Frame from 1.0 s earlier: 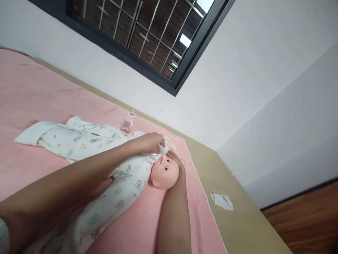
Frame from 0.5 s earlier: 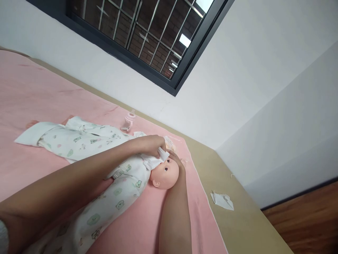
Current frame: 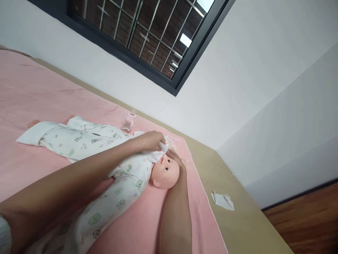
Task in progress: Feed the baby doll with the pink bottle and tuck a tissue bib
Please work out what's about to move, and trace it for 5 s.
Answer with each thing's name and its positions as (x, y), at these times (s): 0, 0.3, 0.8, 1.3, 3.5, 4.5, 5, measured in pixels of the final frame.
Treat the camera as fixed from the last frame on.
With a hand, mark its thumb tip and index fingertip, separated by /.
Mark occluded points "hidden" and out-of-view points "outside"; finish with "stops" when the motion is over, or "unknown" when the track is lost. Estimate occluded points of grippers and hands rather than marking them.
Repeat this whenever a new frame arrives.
white folded tissue: (160, 151) (167, 140) (166, 132) (178, 147) (170, 144) stops
pink baby bottle: (129, 123) (129, 123) (129, 123) (129, 123) hidden (172, 133) (169, 130)
clear bottle cap: (184, 162) (184, 162) (184, 162) hidden hidden (192, 130) (182, 127)
left hand: (158, 148)/(161, 150) (162, 137)/(166, 137) (158, 129)/(162, 124) (135, 117)/(140, 116) unknown

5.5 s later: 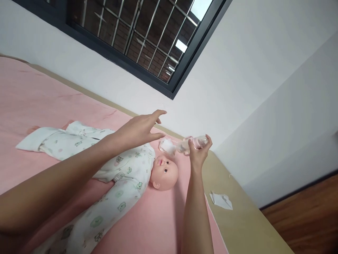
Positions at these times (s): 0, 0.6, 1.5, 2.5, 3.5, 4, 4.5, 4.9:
pink baby bottle: (189, 145) (191, 163) (190, 162) (189, 163) (191, 163) (189, 162) (191, 157) (186, 152)
clear bottle cap: (201, 142) (197, 157) (197, 157) (196, 157) (198, 158) (195, 157) (200, 153) (193, 146)
left hand: (164, 134)/(165, 114) (157, 131)/(158, 126) (159, 138)/(159, 132) (137, 132)/(144, 125) (133, 135)/(138, 125) (137, 133)/(144, 125) (147, 144)/(157, 125) (145, 147)/(156, 132)
right hand: (191, 140)/(206, 135) (192, 158)/(201, 152) (192, 158)/(200, 152) (192, 161)/(203, 158) (193, 162)/(203, 161) (190, 157)/(198, 156) (191, 151)/(197, 154) (186, 147)/(191, 147)

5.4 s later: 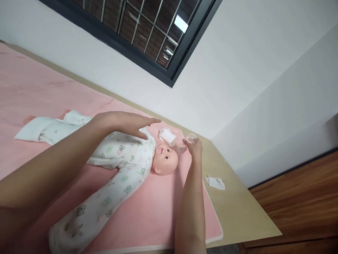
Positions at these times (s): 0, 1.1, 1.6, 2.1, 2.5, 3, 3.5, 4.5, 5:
pink baby bottle: (185, 143) (158, 129) (159, 131) (159, 132) (157, 131) (154, 127) (142, 113) (134, 116) (131, 117)
clear bottle cap: (191, 139) (170, 130) (171, 131) (171, 133) (170, 133) (182, 127) (185, 144) (180, 147) (181, 149)
left hand: (147, 138)/(159, 121) (154, 132)/(163, 130) (153, 134)/(164, 130) (151, 134)/(162, 132) (150, 134)/(164, 129) (146, 131)/(157, 129) (140, 119)/(145, 112) (136, 118)/(133, 111) (135, 119)/(130, 113)
right hand: (184, 140)/(190, 140) (159, 129)/(166, 123) (161, 133)/(166, 125) (160, 135)/(165, 126) (160, 135)/(165, 125) (175, 127)/(180, 120) (185, 138)/(184, 140) (176, 148)/(184, 144) (182, 145)/(185, 143)

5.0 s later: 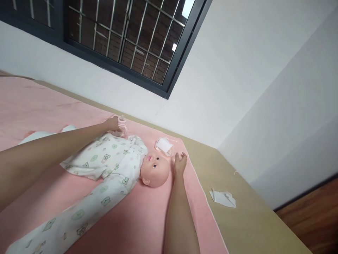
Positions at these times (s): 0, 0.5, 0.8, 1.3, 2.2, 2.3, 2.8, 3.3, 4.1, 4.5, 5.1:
white folded tissue: (164, 145) (164, 145) (164, 145) (163, 144) (168, 145) (167, 148) (161, 142) (138, 146) (143, 143) (149, 134) (143, 138)
pink baby bottle: (120, 126) (114, 123) stops
clear bottle cap: (177, 158) hidden hidden hidden hidden hidden (158, 151) stops
left hand: (126, 128)/(121, 123) (130, 121)/(126, 106) (148, 130)/(148, 127) (142, 122)/(143, 121) (137, 120)/(141, 115) (137, 120)/(142, 115) (143, 127)/(146, 122) (147, 140)/(148, 134) (148, 126)/(149, 130) (146, 120)/(146, 122) (146, 130)/(147, 129)
right hand: (178, 153)/(182, 151) (175, 153)/(171, 149) (169, 151)/(170, 144) (165, 150)/(167, 147) (173, 144)/(176, 143) (172, 146)/(175, 144) (169, 138)/(169, 135) (150, 136)/(143, 131) (144, 132)/(154, 115) (159, 134)/(161, 128) (155, 131)/(154, 125)

